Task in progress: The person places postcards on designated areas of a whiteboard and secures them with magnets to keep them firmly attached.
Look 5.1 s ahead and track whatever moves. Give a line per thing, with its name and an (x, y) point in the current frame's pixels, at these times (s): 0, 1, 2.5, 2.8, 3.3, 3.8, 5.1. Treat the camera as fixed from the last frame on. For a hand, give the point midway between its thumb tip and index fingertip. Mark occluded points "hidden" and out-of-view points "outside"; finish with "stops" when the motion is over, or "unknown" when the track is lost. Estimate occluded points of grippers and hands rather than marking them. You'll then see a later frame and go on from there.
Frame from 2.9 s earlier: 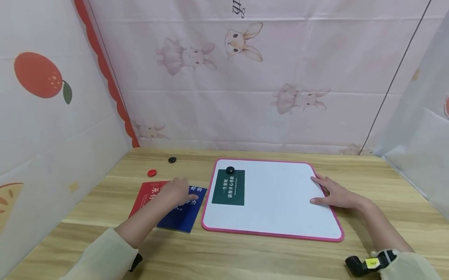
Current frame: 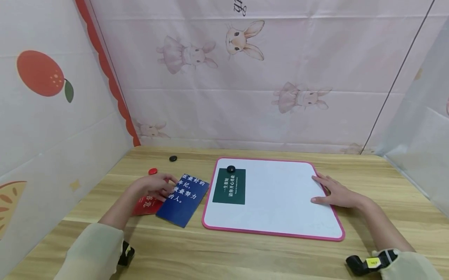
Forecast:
blue postcard: (183, 200) (183, 192) (206, 184) (211, 184) (221, 184) (231, 184) (248, 186)
left hand: (173, 186) (171, 180) (189, 175) (195, 176) (204, 175) (215, 176) (231, 175)

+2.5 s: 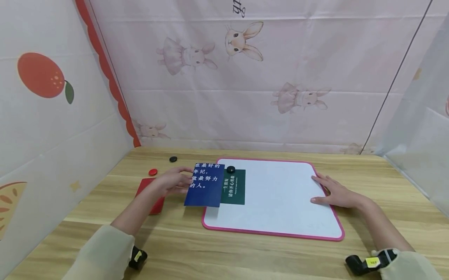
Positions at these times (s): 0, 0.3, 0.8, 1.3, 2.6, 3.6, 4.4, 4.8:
blue postcard: (206, 184) (211, 184) (220, 184) (231, 185) (247, 186) (255, 182) (262, 185) (264, 186)
left hand: (189, 176) (195, 176) (204, 176) (215, 176) (230, 175) (238, 172) (245, 173) (247, 174)

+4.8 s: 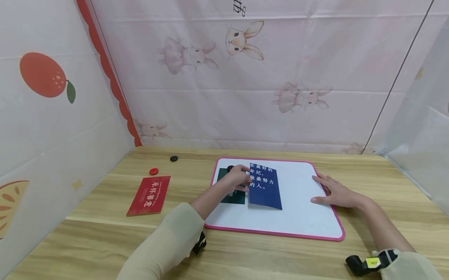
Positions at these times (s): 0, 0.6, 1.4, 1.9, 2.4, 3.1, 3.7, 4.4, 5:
left hand: (247, 174) (248, 177) (248, 179) (249, 180) (248, 180) (247, 175) (232, 163) (211, 160) (200, 159)

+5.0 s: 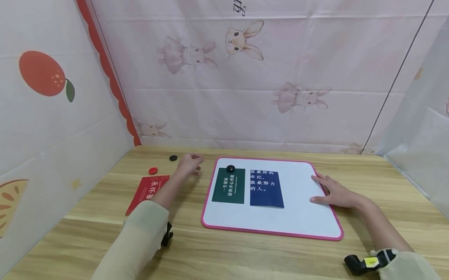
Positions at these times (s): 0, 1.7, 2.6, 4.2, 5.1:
red round magnet: (153, 170) hidden (154, 170) (161, 166) (175, 164)
left hand: (199, 158) (162, 160) (149, 169) (158, 166) (172, 163)

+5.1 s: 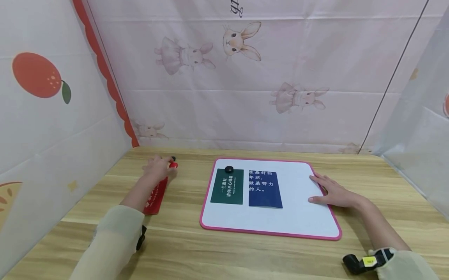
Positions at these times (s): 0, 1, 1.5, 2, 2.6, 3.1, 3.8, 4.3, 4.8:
red round magnet: (173, 165) (184, 165) (189, 165) (194, 165) (200, 164) (205, 164) (213, 164) (217, 163) (221, 164)
left hand: (170, 164) (182, 166) (186, 166) (192, 167) (198, 166) (203, 165) (211, 165) (216, 165) (219, 166)

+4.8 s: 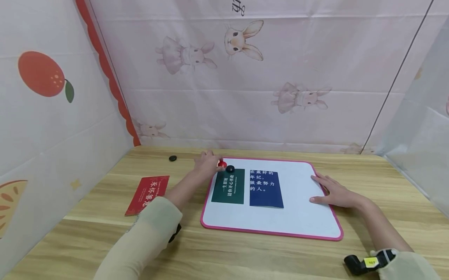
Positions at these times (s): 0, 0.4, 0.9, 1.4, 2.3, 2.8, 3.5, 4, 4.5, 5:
red round magnet: (222, 164) (226, 165) (230, 165) (235, 165) (242, 165) (245, 166) (250, 165) (254, 165) (258, 166) (260, 167)
left hand: (220, 166) (223, 166) (228, 166) (232, 165) (240, 165) (243, 165) (247, 165) (251, 165) (255, 167) (257, 168)

